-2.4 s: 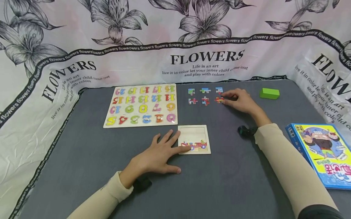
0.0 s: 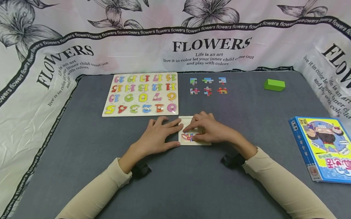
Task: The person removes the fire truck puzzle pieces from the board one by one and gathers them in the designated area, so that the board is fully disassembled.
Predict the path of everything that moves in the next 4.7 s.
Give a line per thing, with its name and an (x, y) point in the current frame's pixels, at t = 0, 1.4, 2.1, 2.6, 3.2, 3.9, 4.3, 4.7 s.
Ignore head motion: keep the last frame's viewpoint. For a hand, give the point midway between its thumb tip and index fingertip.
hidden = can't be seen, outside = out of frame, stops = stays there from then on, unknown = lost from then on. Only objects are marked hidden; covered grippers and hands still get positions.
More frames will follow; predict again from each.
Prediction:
red and white striped corner jigsaw piece: (185, 137) (186, 137) (186, 136) (186, 136) (189, 132) (194, 119) (195, 109) (195, 105)
right hand: (191, 135) (191, 135) (190, 138) (189, 138) (193, 133) (197, 119) (198, 110) (198, 106)

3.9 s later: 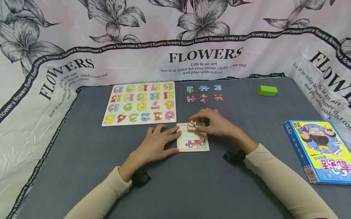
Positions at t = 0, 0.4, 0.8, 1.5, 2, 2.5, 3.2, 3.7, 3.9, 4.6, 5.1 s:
red and white striped corner jigsaw piece: (191, 125) (192, 116) (192, 112) stops
right hand: (195, 126) (195, 117) (196, 113) (195, 111) (196, 110) (196, 126) (194, 143) (195, 143) (195, 143) stops

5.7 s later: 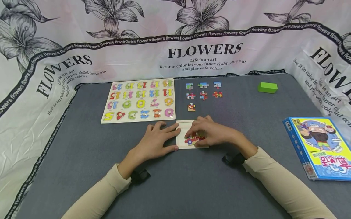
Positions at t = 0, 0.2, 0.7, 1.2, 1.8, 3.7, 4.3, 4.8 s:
red edge jigsaw piece with wheel: (191, 141) (191, 140) (193, 134) (196, 125) (202, 110) (203, 106) stops
right hand: (193, 142) (193, 140) (196, 135) (199, 127) (204, 111) (205, 106) (204, 114) (201, 132)

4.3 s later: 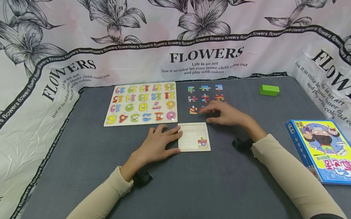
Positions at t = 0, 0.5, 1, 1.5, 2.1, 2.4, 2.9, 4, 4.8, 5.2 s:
red corner jigsaw piece with wheel: (202, 143) (202, 143) (202, 144) (202, 143) (203, 143) (202, 143) (202, 143) (203, 141) (209, 129) (214, 120)
right hand: (206, 118) (203, 136) (203, 144) (203, 145) (203, 145) (203, 145) (204, 146) (204, 143) (211, 130) (215, 121)

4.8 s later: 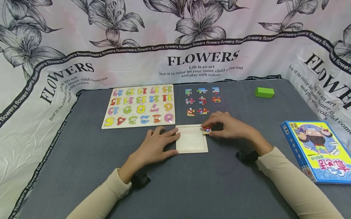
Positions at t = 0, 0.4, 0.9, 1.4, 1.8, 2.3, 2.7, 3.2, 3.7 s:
red corner jigsaw piece with wheel: (206, 130) (211, 122) (216, 114) (217, 112) (216, 111) (216, 111) (216, 111) (217, 111) hidden
right hand: (208, 131) (212, 123) (217, 115) (218, 112) stops

